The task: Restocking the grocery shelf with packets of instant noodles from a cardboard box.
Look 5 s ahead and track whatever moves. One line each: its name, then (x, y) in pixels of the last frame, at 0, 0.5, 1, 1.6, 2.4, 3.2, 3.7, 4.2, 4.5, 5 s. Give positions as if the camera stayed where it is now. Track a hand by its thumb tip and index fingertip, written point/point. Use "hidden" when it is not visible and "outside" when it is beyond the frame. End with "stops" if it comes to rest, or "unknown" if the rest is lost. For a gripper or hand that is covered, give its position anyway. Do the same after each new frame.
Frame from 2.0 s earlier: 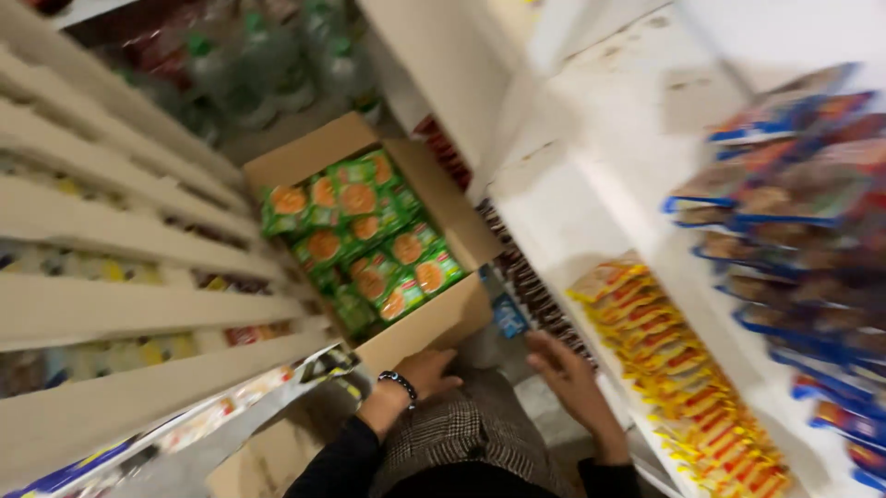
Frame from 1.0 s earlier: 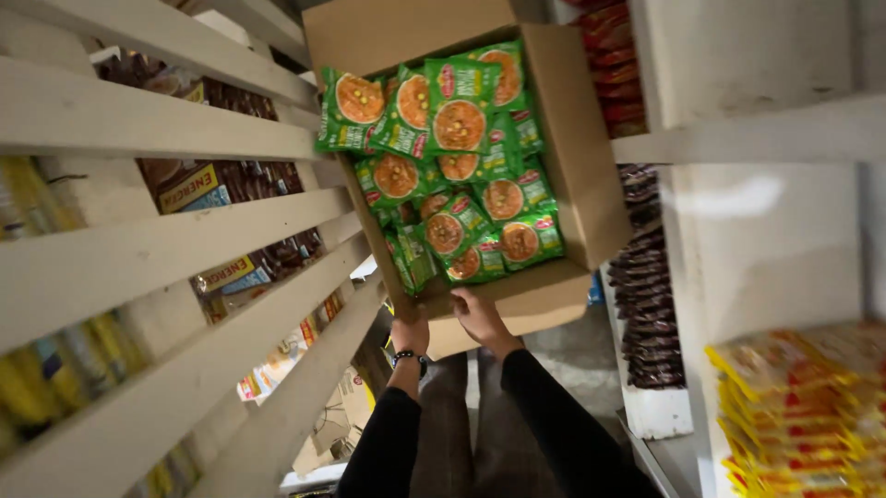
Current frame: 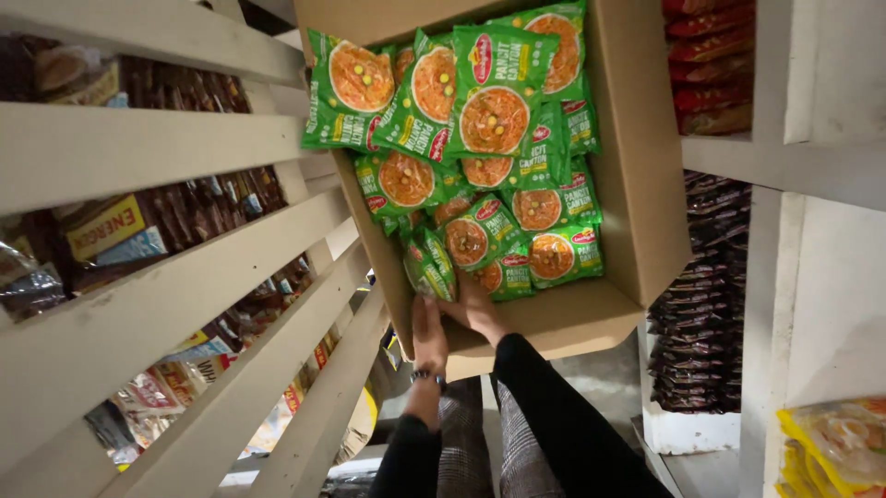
green pancit canton noodle packets: (431, 263) (490, 356) outside hidden hidden hidden hidden hidden hidden hidden
left hand: (431, 306)/(423, 294) (513, 451)/(473, 398) outside unknown
right hand: (432, 298)/(447, 260) (508, 439)/(532, 351) outside unknown

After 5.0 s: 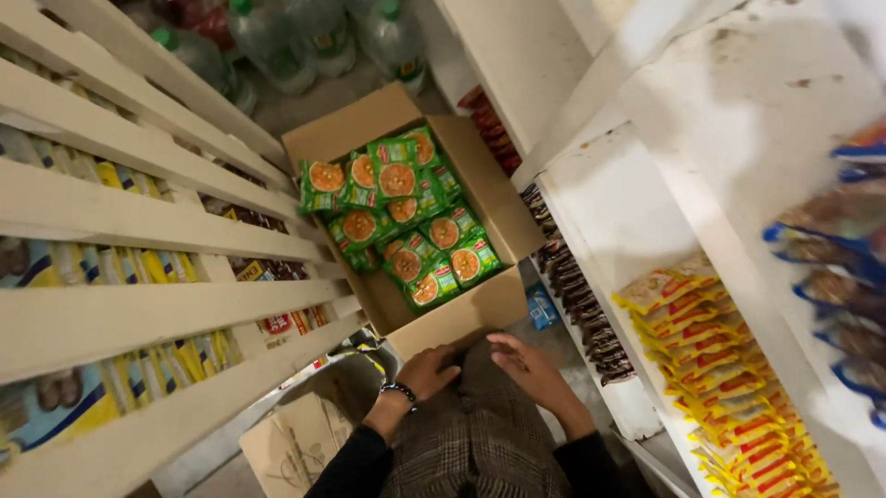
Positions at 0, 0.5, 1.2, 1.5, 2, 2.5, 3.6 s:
green pancit canton noodle packets: (408, 259) (408, 259) (397, 263) (418, 289) (416, 281) (451, 306) hidden
left hand: (456, 372)/(454, 349) (410, 308)/(405, 311) (393, 289)/(377, 288) (411, 299)/(398, 297) (410, 280)/(399, 283) (439, 297)/(438, 290) unknown
right hand: (496, 358)/(491, 338) (454, 279)/(452, 272) (407, 246)/(407, 231) (427, 280)/(433, 265) (422, 278)/(427, 281) (475, 291)/(476, 283) outside

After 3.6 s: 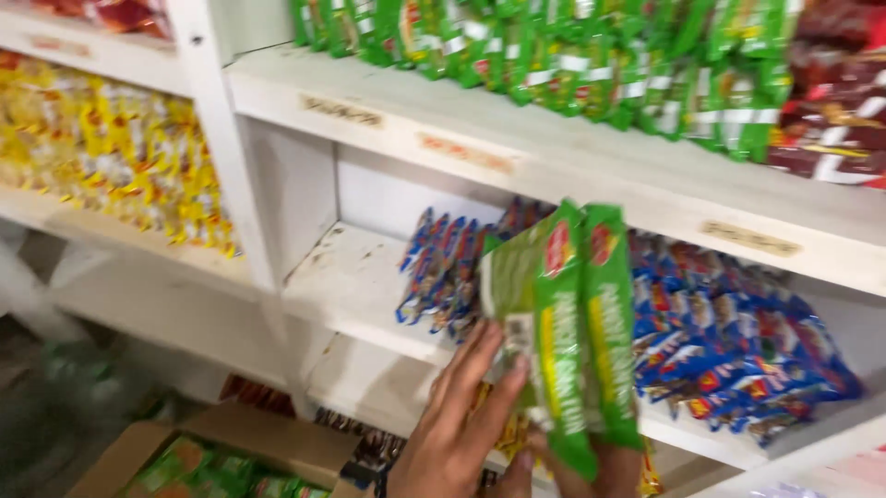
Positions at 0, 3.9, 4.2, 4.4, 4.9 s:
left hand: (511, 426)/(495, 348) outside outside outside outside

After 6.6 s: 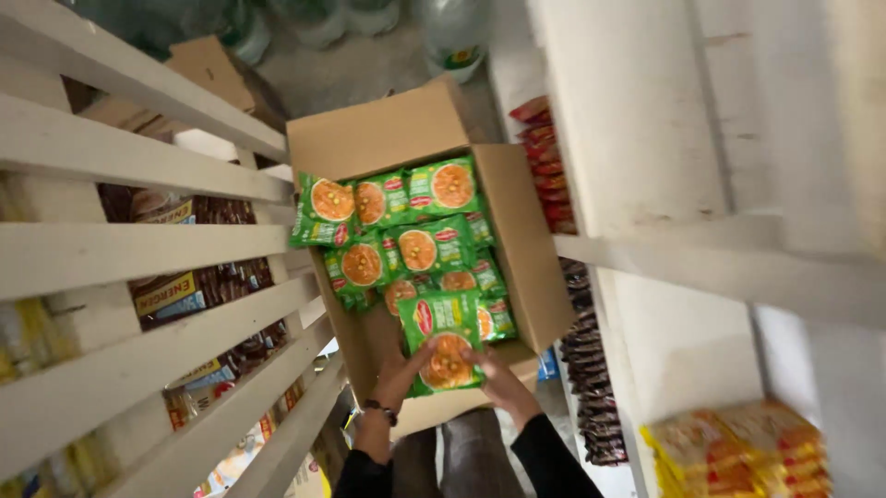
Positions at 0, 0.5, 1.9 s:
green pancit canton noodle packets: (443, 342) outside hidden
left hand: (433, 340)/(408, 320) outside/(489, 462) unknown
right hand: (470, 357)/(463, 339) outside unknown

